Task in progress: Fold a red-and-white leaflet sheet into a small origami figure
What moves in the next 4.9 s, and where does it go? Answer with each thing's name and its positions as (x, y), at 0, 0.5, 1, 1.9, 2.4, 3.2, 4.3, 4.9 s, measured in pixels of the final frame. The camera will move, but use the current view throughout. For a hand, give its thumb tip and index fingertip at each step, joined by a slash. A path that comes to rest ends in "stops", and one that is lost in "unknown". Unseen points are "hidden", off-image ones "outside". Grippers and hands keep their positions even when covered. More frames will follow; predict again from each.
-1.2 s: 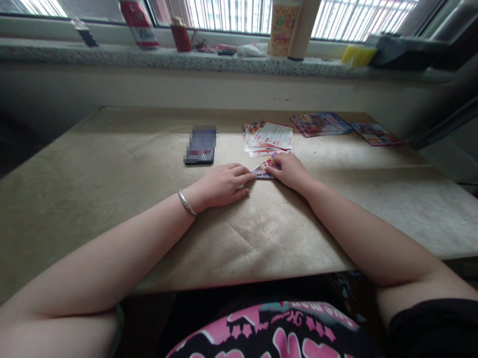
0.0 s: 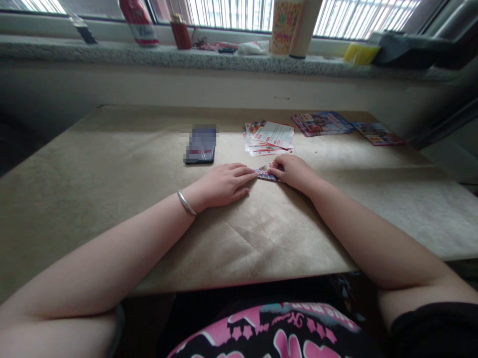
left hand: (249, 191)/(259, 176) (250, 190)/(258, 175) (249, 190)/(257, 176) (245, 189)/(253, 177) (246, 189)/(254, 176) (237, 181)/(240, 180) (252, 190)/(253, 179) (251, 190)/(251, 180)

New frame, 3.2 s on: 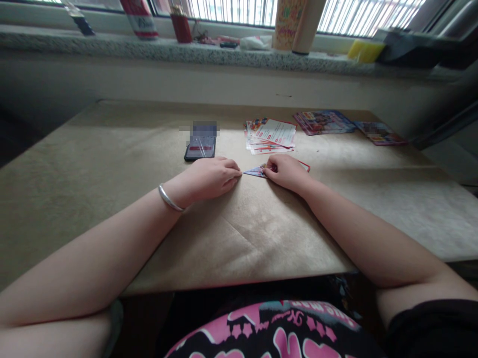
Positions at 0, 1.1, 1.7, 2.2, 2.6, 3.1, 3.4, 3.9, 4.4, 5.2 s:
red-and-white leaflet sheet: (261, 172) (270, 169) (269, 166) (266, 162) (266, 160) (263, 161) (266, 162) (268, 165) (270, 164) (267, 159)
left hand: (237, 179)/(241, 178) (252, 188)/(254, 177) (252, 188)/(252, 178) (249, 184)/(252, 178) (249, 184)/(255, 178) (249, 183)/(254, 179) (244, 181)/(246, 182) (236, 180)/(237, 184) (236, 179)/(241, 182) (252, 185)/(257, 178)
right hand: (265, 170)/(269, 173) (269, 169)/(276, 172) (271, 174)/(271, 175) (270, 174)/(268, 175) (265, 175)/(258, 177) (264, 177)/(257, 178) (275, 175)/(269, 179) (293, 173)/(282, 179) (303, 174)/(293, 179) (270, 176)/(261, 177)

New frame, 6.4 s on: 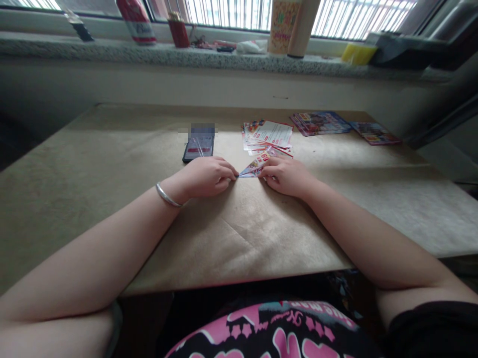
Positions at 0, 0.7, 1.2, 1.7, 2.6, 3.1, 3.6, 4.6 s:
red-and-white leaflet sheet: (262, 162) (263, 158) (262, 163) (265, 165) (257, 167) (256, 171) (256, 170) (257, 176)
left hand: (225, 179)/(234, 183) (232, 179)/(243, 180) (244, 186)/(251, 179) (241, 184)/(247, 181) (238, 184)/(245, 188) (243, 185)/(249, 170) (243, 186)/(249, 169) (246, 178)/(246, 154)
right hand: (266, 176)/(260, 179) (261, 179)/(250, 178) (274, 177)/(263, 180) (288, 174)/(279, 180) (275, 170)/(271, 163) (268, 174)/(265, 164) (278, 156)/(269, 169) (268, 183)/(262, 159)

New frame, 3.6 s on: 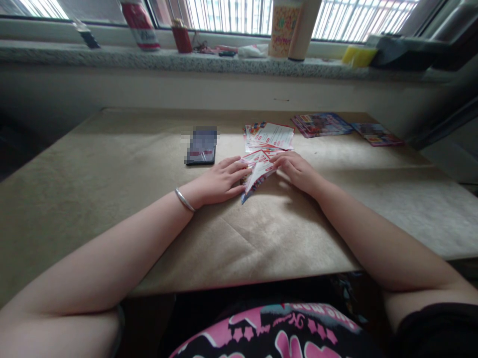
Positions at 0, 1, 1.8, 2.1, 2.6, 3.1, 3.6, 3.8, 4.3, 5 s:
left hand: (246, 188)/(251, 171) (249, 180)/(249, 156) (235, 184)/(237, 185) (231, 184)/(230, 184) (228, 178)/(225, 181) (226, 176)/(223, 179) (227, 173)/(222, 176) (235, 172)/(230, 172) (235, 174)/(230, 172) (231, 174)/(236, 174)
right hand: (280, 158)/(272, 171) (270, 185)/(265, 161) (274, 181)/(271, 180) (280, 189)/(276, 183) (282, 186)/(278, 183) (285, 175)/(283, 181) (281, 171)/(284, 177) (273, 173)/(283, 177) (279, 174)/(284, 175) (277, 180)/(276, 182)

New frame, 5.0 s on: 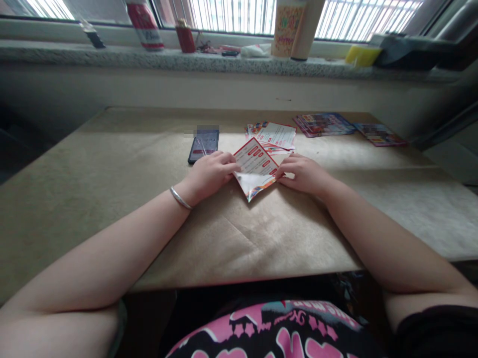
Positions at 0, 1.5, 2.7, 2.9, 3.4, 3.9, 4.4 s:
red-and-white leaflet sheet: (255, 169) (254, 161) (253, 163) (253, 163) (255, 160) stops
left hand: (233, 172)/(238, 172) (246, 178)/(243, 182) (239, 174)/(236, 174) (239, 174)/(236, 174) (247, 177)/(250, 174) (248, 179)/(254, 172) (247, 181)/(254, 171)
right hand: (279, 179)/(278, 181) (274, 180)/(272, 179) (269, 176)/(261, 176) (269, 175)/(261, 173) (269, 175)/(264, 176) (269, 175)/(263, 175) (274, 170)/(268, 172)

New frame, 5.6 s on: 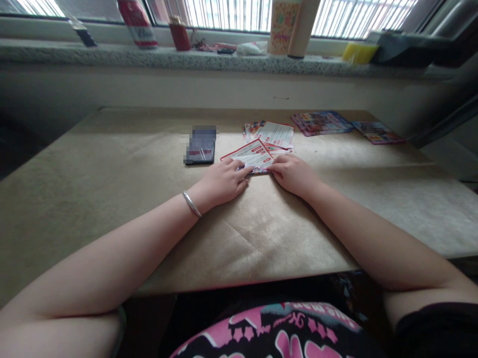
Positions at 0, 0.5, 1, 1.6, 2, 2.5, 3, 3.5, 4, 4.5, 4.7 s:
left hand: (249, 181)/(252, 168) (252, 185)/(252, 170) (249, 183)/(255, 170) (256, 186)/(261, 170) (256, 186)/(261, 170) (256, 185)/(263, 170) (256, 186)/(263, 171) (256, 186)/(264, 171) (256, 186)/(264, 171) (254, 189)/(262, 173) (253, 188)/(260, 174)
right hand: (272, 170)/(266, 173) (272, 171)/(268, 173) (279, 170)/(274, 171) (272, 174)/(267, 173) (278, 172)/(271, 174) (288, 171)/(280, 174) (293, 171)/(286, 174) (283, 171)/(278, 175) (274, 174)/(269, 176) (272, 175)/(264, 177) (272, 174)/(264, 177)

